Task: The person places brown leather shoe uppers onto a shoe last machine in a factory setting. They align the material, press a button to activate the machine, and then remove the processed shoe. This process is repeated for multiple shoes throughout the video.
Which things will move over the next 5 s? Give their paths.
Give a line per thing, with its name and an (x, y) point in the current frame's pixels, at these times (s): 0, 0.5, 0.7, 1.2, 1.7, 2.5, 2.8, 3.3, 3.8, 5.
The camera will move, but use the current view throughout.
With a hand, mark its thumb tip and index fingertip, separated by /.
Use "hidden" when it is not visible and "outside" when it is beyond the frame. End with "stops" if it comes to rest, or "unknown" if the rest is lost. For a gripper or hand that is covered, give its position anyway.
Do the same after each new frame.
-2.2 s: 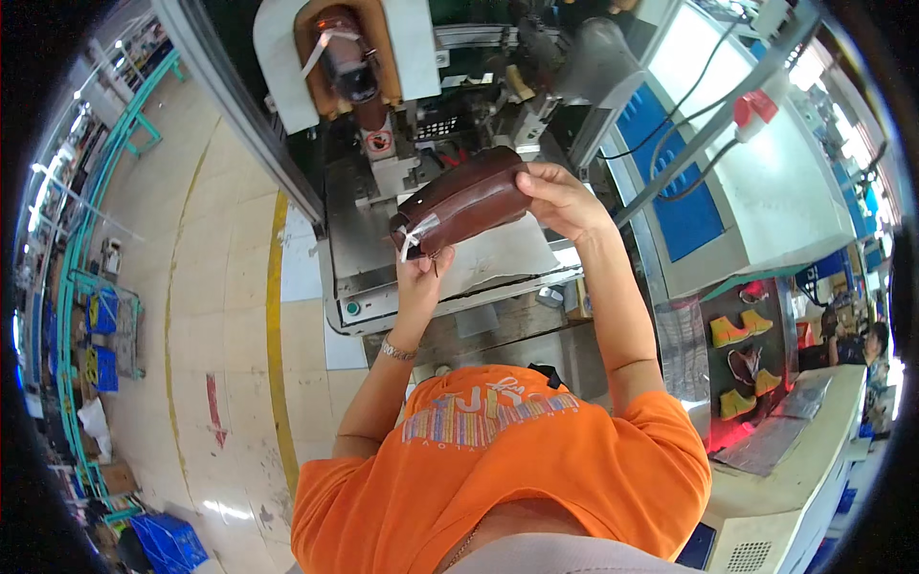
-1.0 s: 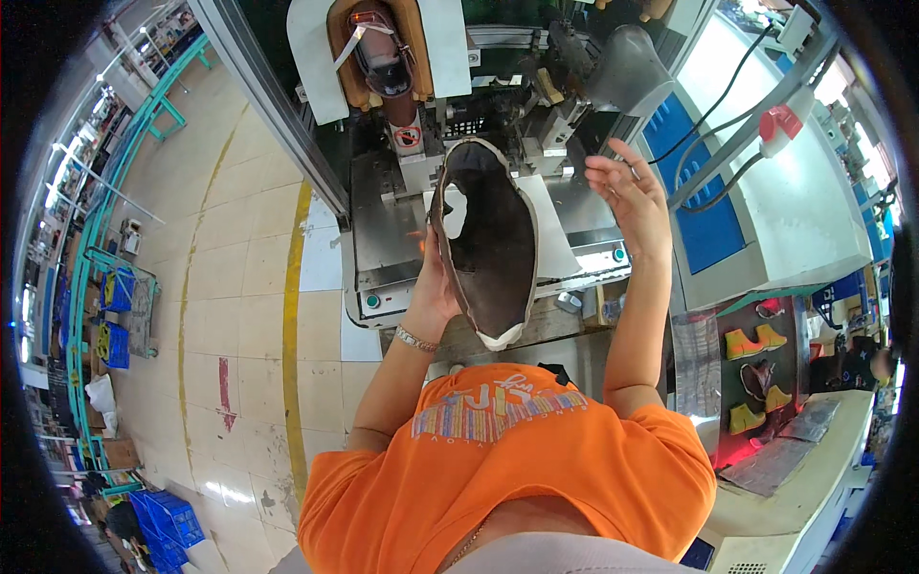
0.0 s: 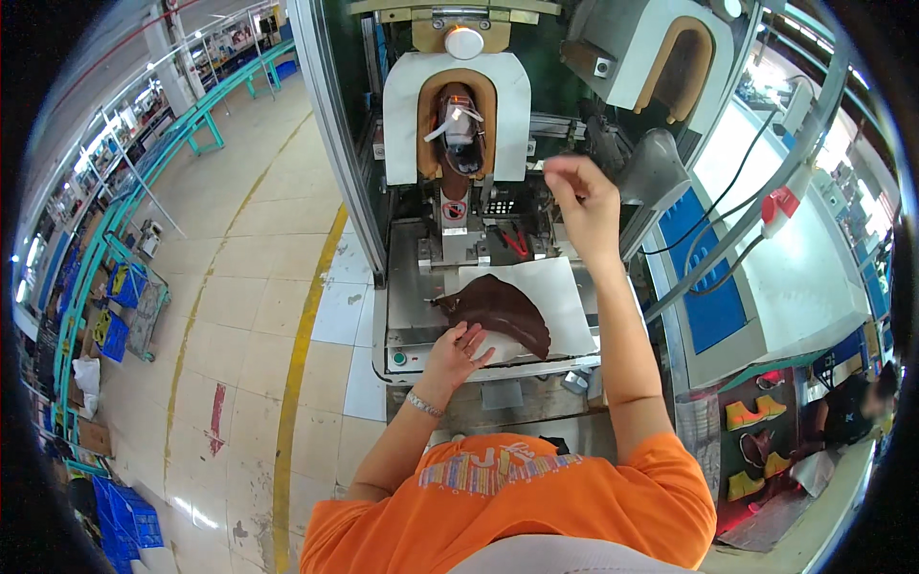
brown leather boot upper: (458, 139) (458, 139) (458, 139) (493, 64) (487, 150) (588, 264) (691, 325) (733, 433) (745, 448) hidden
left hand: (463, 329)/(465, 323) (429, 322)/(431, 308) (442, 321)/(445, 307) (436, 330)/(439, 315) (435, 328)/(432, 316) (495, 248)/(525, 235) (660, 291)/(675, 306) (739, 392)/(738, 400) (762, 410)/(757, 411) (491, 328)/(486, 318)
right hand: (550, 177)/(550, 167) (425, 114)/(431, 102) (442, 112)/(450, 99) (441, 106)/(446, 97) (464, 106)/(463, 100) (670, 165)/(672, 151) (744, 329)/(751, 322) (766, 464)/(784, 449) (732, 461)/(742, 455) (528, 292)/(518, 300)

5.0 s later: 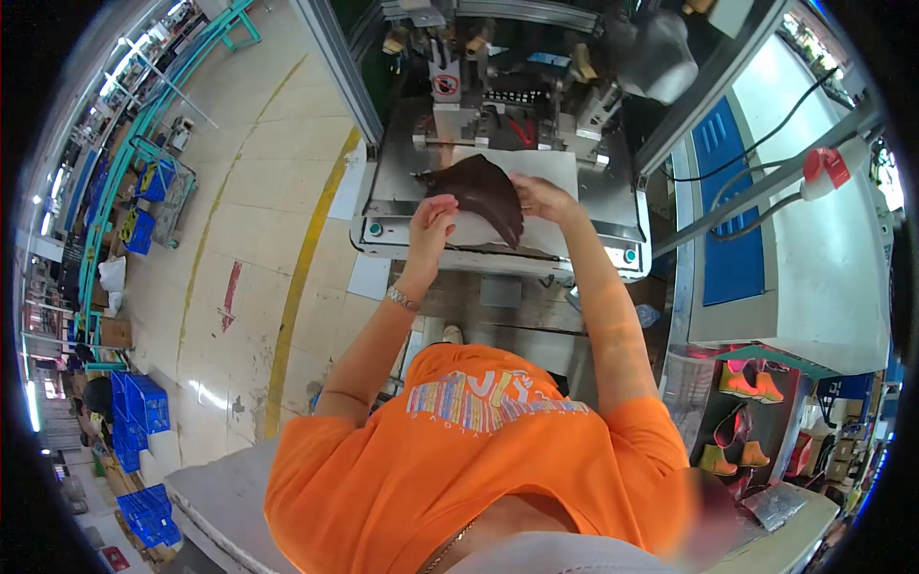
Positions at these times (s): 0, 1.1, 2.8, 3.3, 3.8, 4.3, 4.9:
brown leather boot upper: (478, 192) (447, 216) (451, 205) (390, 128) (422, 158) (411, 85) (414, 8)
left hand: (451, 207)/(450, 198) (396, 152)/(423, 148) (376, 127)/(387, 128) (364, 105)/(400, 68) (431, 92)/(470, 56) (375, 21)/(386, 29) outside
right hand: (509, 179)/(501, 187) (461, 169)/(452, 155) (454, 132)/(436, 128) (465, 78)/(413, 81) (445, 86)/(425, 76) (490, 50)/(481, 48) outside

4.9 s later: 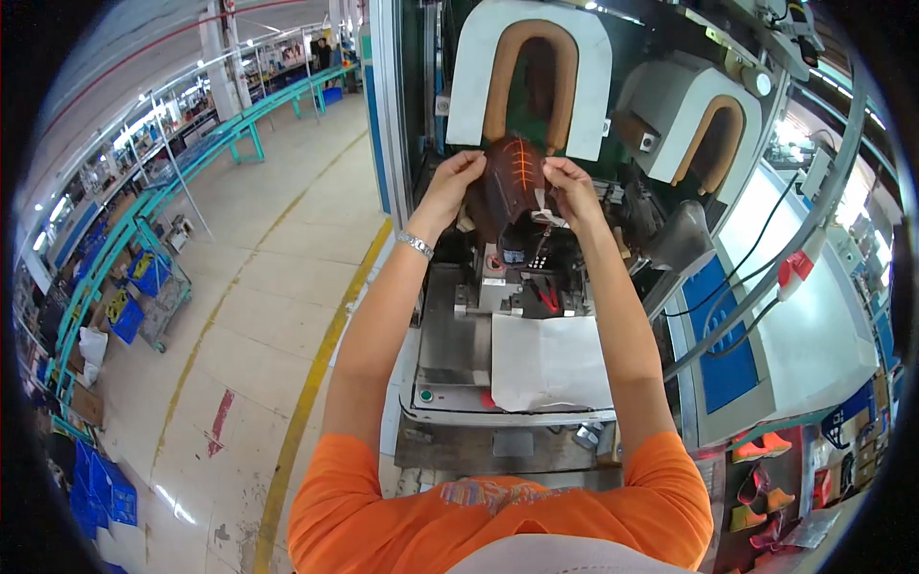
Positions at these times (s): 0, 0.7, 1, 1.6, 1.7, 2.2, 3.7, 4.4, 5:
left hand: (484, 160)/(491, 158) (480, 146)/(484, 144) (468, 158)/(472, 150) (514, 239)/(518, 216) (515, 245)/(520, 217) (510, 257)/(521, 222) (503, 278)/(512, 239) (419, 396)/(394, 377) (426, 398)/(397, 382)
right hand: (547, 167)/(545, 163) (547, 153)/(547, 147) (543, 158)/(542, 154) (526, 241)/(509, 243) (524, 241)/(505, 242) (521, 239)/(505, 234) (517, 248)/(509, 252) (591, 337)/(591, 330) (602, 366)/(605, 360)

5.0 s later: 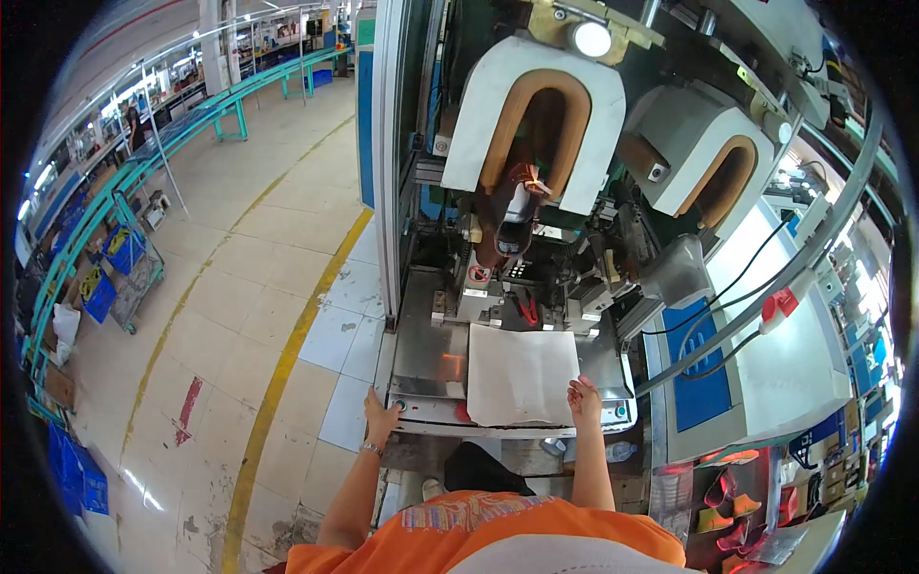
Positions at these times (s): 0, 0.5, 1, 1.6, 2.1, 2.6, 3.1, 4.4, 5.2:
brown leather boot upper: (719, 488) (719, 488) (719, 488) (719, 488) (731, 483) (761, 475) (736, 419) (696, 451) (661, 288)
left hand: (398, 404)/(369, 386) (384, 399)/(369, 386) (420, 404)/(420, 384) (596, 489)/(606, 483) (637, 501)/(646, 495) (713, 485)/(717, 486) (709, 364)/(725, 379) (660, 430)/(653, 421) (638, 242)/(630, 232)
right hand: (578, 384)/(581, 377) (601, 402)/(602, 396) (629, 421)/(631, 415) (686, 516)/(691, 514) (721, 492)/(732, 490) (774, 491)/(781, 475) (740, 502)/(729, 499) (701, 415)/(693, 417) (680, 250)/(673, 247)

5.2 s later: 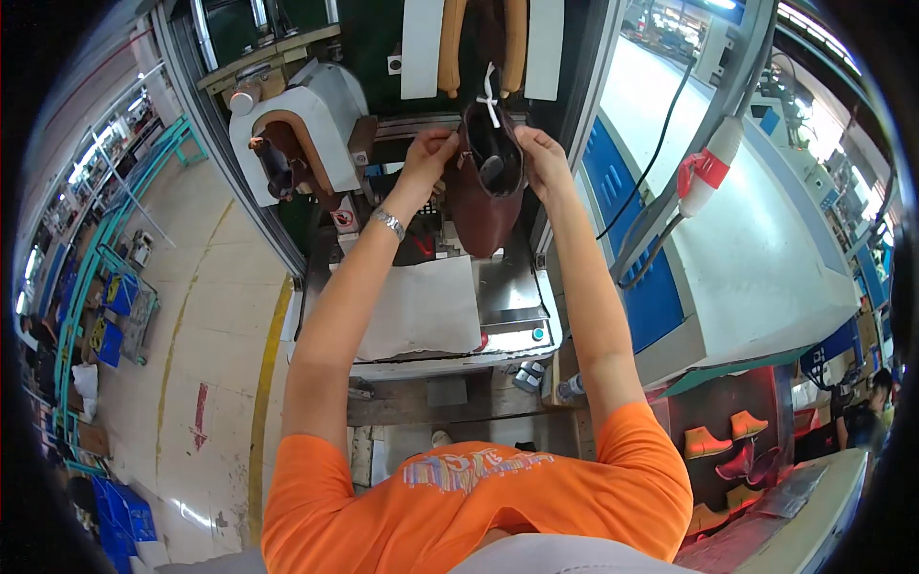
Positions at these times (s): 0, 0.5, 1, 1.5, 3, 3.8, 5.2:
brown leather boot upper: (487, 179) (484, 156) (480, 160) (487, 160) stops
left hand: (448, 139)/(441, 132) (494, 250)/(492, 205) (487, 257)/(500, 219) (484, 267)/(501, 226) (485, 253)/(508, 216) (427, 313)/(442, 296) (289, 306)/(286, 292)
right hand: (518, 133)/(513, 133) (508, 236)/(484, 224) (482, 239)/(475, 229) (501, 219)/(487, 212) (494, 202)/(476, 206) (552, 316)/(567, 302) (265, 141)/(258, 120)

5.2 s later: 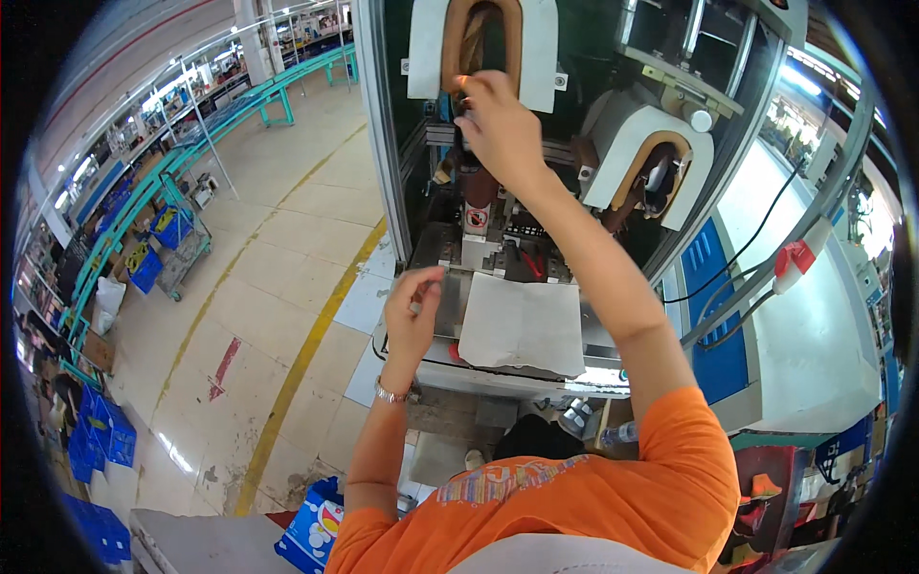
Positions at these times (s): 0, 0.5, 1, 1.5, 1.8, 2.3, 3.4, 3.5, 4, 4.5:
brown leather boot upper: (478, 155) (554, 287) (664, 445) (730, 488) (753, 461) (753, 461) (753, 461) (753, 461) (753, 461) hidden
brown leather boot upper: hidden hidden (682, 535) (682, 535) (682, 535) (682, 535) (682, 535) (682, 535) (697, 496) (599, 396)
left hand: (439, 287)/(443, 272) (474, 273)/(493, 262) (684, 429)/(689, 422) (756, 464)/(744, 468) (643, 483)/(651, 468) (495, 463)/(488, 451) (485, 483)/(488, 473) (484, 491)/(490, 481) (611, 445)/(619, 436) (601, 360)/(604, 365)
right hand: (473, 113)/(476, 89) (649, 203)/(647, 194) (732, 457)/(753, 448) (707, 515)/(731, 516) (702, 457)/(721, 462) (726, 483)/(739, 479) (722, 473)/(726, 472) (721, 512)/(721, 516) (711, 510)/(707, 500) (641, 377)/(617, 358)

